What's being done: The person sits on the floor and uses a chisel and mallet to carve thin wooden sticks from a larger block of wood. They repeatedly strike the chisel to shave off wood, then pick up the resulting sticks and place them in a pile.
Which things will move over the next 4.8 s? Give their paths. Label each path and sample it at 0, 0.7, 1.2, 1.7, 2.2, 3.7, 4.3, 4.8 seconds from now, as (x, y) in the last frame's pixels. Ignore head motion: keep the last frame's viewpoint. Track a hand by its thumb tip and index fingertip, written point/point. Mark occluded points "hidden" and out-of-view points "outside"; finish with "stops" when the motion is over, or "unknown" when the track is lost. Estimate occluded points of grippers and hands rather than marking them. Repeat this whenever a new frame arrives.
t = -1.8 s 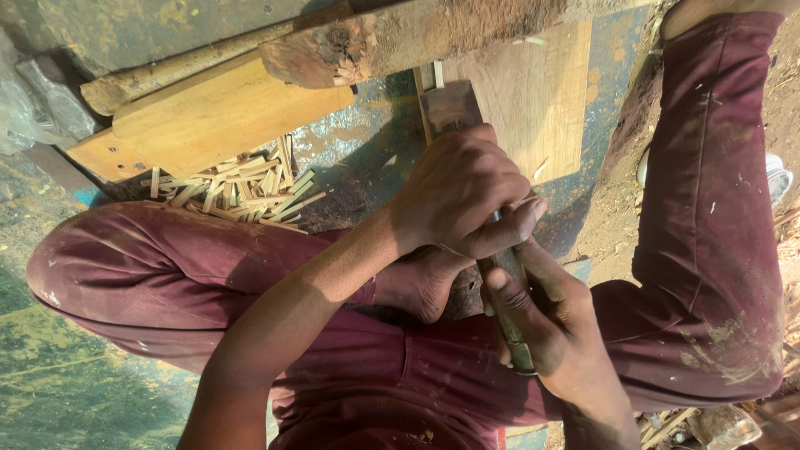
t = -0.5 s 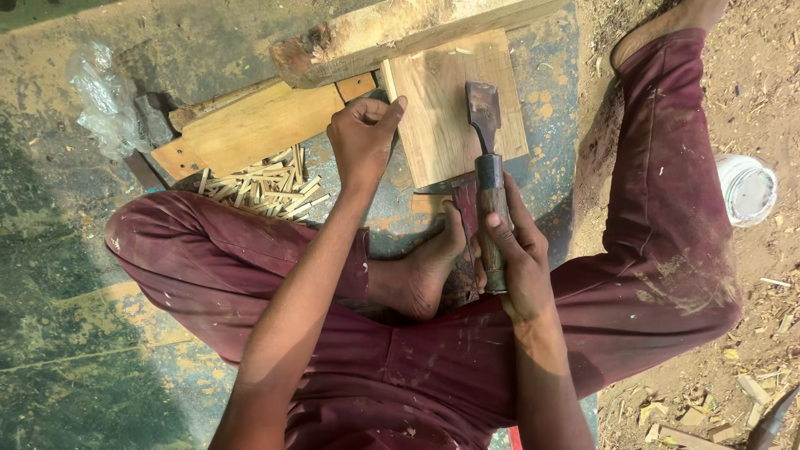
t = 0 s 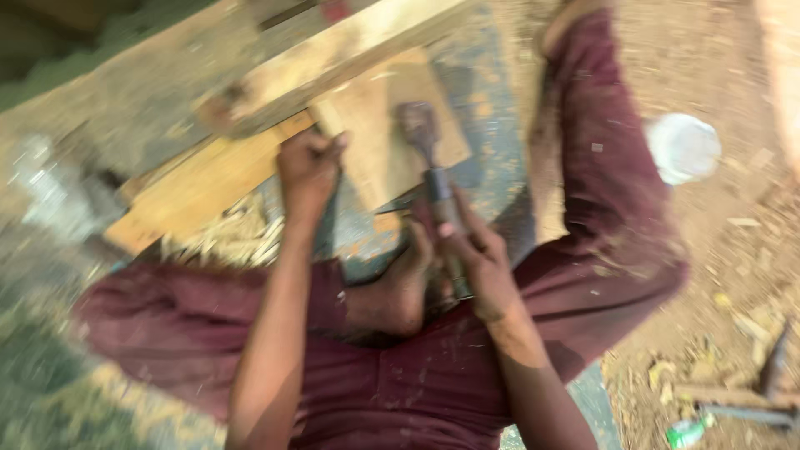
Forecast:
wide chisel with wooden handle: (439, 194) (446, 176) (451, 163) (450, 203) (443, 198) (398, 178) (386, 160) (406, 197)
thin pale wooden stick: (330, 119) hidden hidden (346, 105) (349, 102) (351, 90) stops
left hand: (347, 137)/(336, 158) (347, 136)/(341, 136) (358, 119)/(351, 105) (369, 133)/(354, 122) (364, 133)/(350, 119) (425, 166)/(413, 180) (412, 153)/(395, 166) (429, 182)/(413, 190)
right hand: (445, 227)/(454, 188) (367, 242)/(369, 194) (452, 209)/(455, 165) (457, 242)/(465, 191) (451, 240)/(460, 188) (401, 201)/(398, 178) (383, 180)/(377, 166) (411, 223)/(404, 197)

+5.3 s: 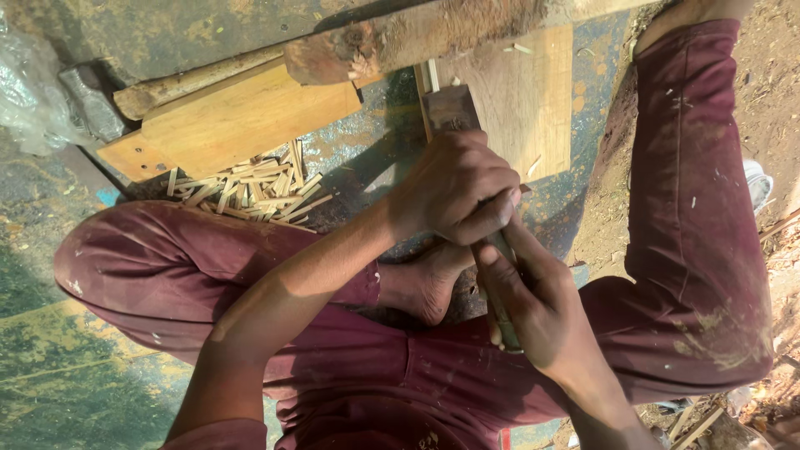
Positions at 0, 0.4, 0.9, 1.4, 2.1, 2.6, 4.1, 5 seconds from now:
wide chisel with wooden handle: (479, 215) (470, 185) (465, 186) (514, 217) (506, 220) (501, 221) (510, 208) (522, 197)
thin pale wooden stick: (432, 77) (432, 77) (426, 86) (420, 94) (467, 155) (467, 160) (469, 83) (438, 90)
left hand: (510, 198)/(482, 205) (498, 174)/(473, 177) (494, 182)/(468, 177) (441, 127)/(416, 124) (459, 206)/(470, 186) (463, 211)/(467, 194) (459, 118)/(456, 122) (443, 130)/(431, 125)
right hand: (488, 251)/(477, 207) (474, 219)/(462, 186) (473, 223)/(462, 183) (524, 260)/(527, 199) (499, 265)/(520, 206) (490, 264)/(517, 203) (507, 256)/(528, 199) (516, 247)/(541, 194)

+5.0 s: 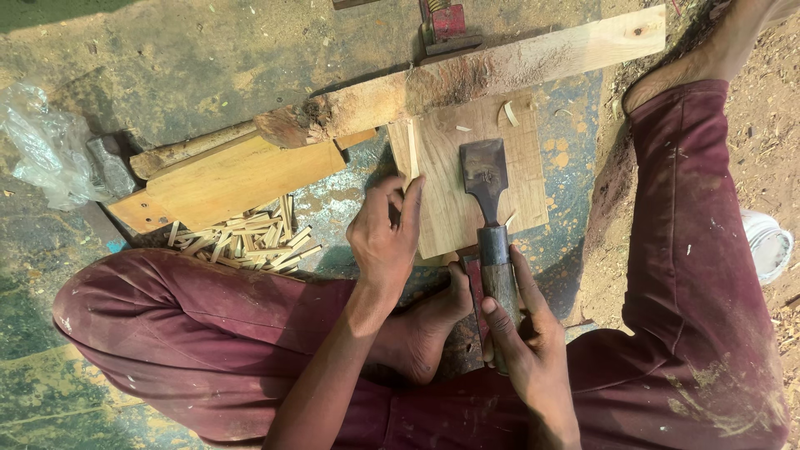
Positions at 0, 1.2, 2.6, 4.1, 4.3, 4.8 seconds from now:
wide chisel with wooden handle: (494, 254) (476, 280) outside (255, 442) stops
thin pale wooden stick: (412, 150) (423, 143) (423, 143) (81, 225) (28, 233) (32, 256)
left hand: (417, 187)/(405, 182) (521, 274)/(477, 274) (298, 432)/(275, 443) (56, 220)/(72, 233) (35, 235)/(17, 237) (18, 316)/outside
right hand: (487, 305)/(514, 251) (486, 328)/(483, 299) (416, 206)/(424, 181) (227, 289)/(227, 269) (278, 263)/(276, 247) (220, 265)/(217, 257)

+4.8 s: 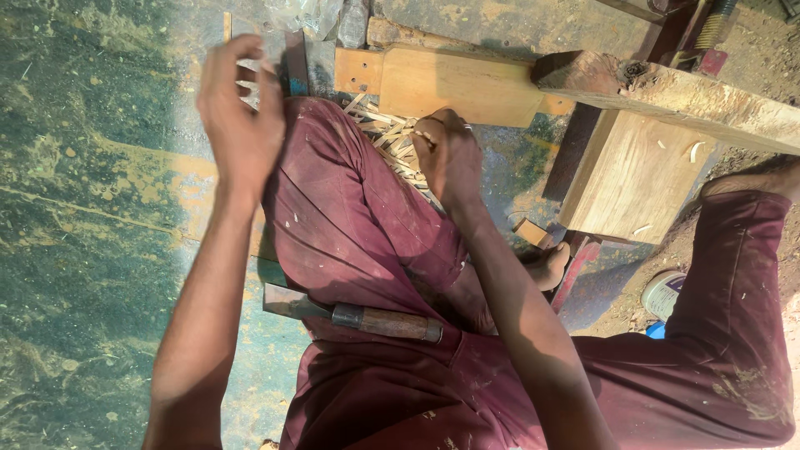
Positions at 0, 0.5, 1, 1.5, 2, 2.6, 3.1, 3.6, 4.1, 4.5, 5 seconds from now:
wide chisel with wooden handle: (351, 316) (351, 316) (351, 316) (351, 316) (351, 316) (351, 316) (351, 316) (351, 316) (351, 299) (446, 312) (625, 238)
thin pale wooden stick: hidden (510, 179) (533, 202) (514, 178) (480, 164) (630, 133) (624, 130) (629, 114) (635, 118) stops
left hand: (268, 73)/(261, 49) (498, 188)/(500, 170) (507, 208)/(515, 183) (416, 154)/(441, 142) (430, 156)/(433, 151) (443, 155)/(445, 135) (442, 153)/(442, 136) (441, 152)/(441, 138) (466, 169)/(468, 155) (513, 361)/(530, 346) (695, 261)/(665, 242)
right hand: (413, 137)/(419, 129) (525, 174)/(522, 157) (549, 205)/(549, 185) (509, 184)/(507, 176) (480, 175)/(480, 168) (631, 147)/(635, 138) (614, 145)/(617, 154) (619, 126)/(630, 129) (377, 329)/(389, 283) (495, 362)/(502, 333) (628, 281)/(635, 254)

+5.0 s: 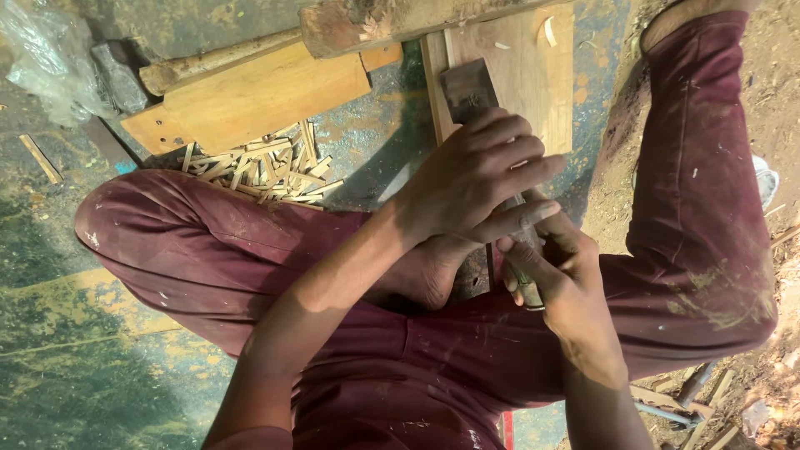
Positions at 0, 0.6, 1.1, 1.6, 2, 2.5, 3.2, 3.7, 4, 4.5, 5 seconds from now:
wide chisel with wooden handle: (499, 185) (506, 169) (494, 138) (499, 177) (496, 163) (493, 137) (489, 151) (488, 162) (490, 150) (485, 134) (484, 127)
left hand: (538, 207)/(528, 181) (539, 170)/(517, 174) (523, 139)/(487, 140) (530, 177)/(503, 175) (527, 156)/(504, 168) (524, 133)/(505, 145) (509, 134)/(482, 134) (509, 157)/(483, 152) (518, 147)/(488, 152) (516, 126)/(486, 137) (502, 120)/(476, 122)
right hand: (505, 241)/(508, 203) (522, 217)/(501, 205) (497, 157)/(480, 155) (512, 211)/(490, 207) (512, 198)/(489, 198) (502, 167)/(487, 175) (499, 163)/(477, 166) (507, 185)/(483, 191) (508, 178)/(484, 163) (499, 159)/(480, 140) (497, 151)/(479, 154)

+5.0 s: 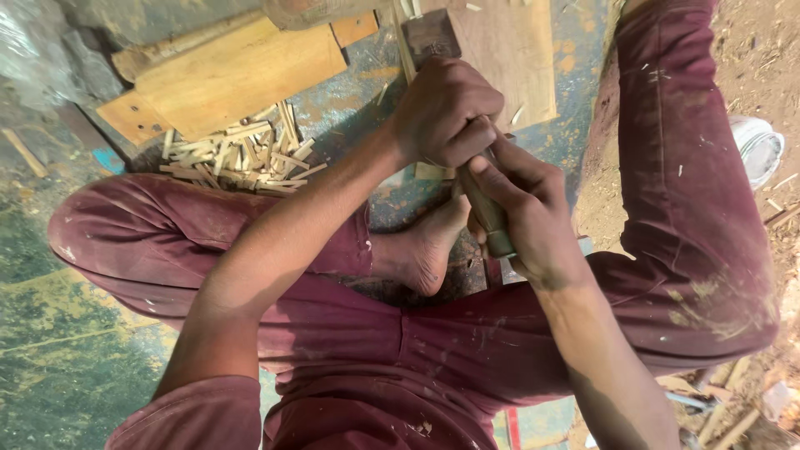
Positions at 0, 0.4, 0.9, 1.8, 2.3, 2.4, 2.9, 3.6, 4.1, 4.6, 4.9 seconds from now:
wide chisel with wooden handle: (465, 134) (452, 127) (393, 194) (316, 208) (319, 204) (319, 204) stops
thin pale wooden stick: (416, 9) (416, 9) (416, 9) (409, 78) (405, 86) (404, 86) (405, 71) (420, 101) (414, 66) (420, 61) (418, 58)
left hand: (486, 123)/(459, 124) (468, 131)/(445, 126) (420, 204)/(406, 196) (337, 211)/(329, 205) (336, 201)/(334, 197) (336, 200)/(334, 197) (339, 201)/(336, 198) (341, 200)/(337, 197) stops
right hand: (478, 161)/(461, 163) (459, 166)/(446, 163) (411, 245)/(409, 204) (429, 93)/(427, 77) (420, 113)/(440, 75) (419, 111)/(434, 79) (428, 90)/(429, 79) (441, 119)/(425, 120) (431, 87)/(434, 75) (439, 75)/(442, 70) (429, 76)/(434, 79)

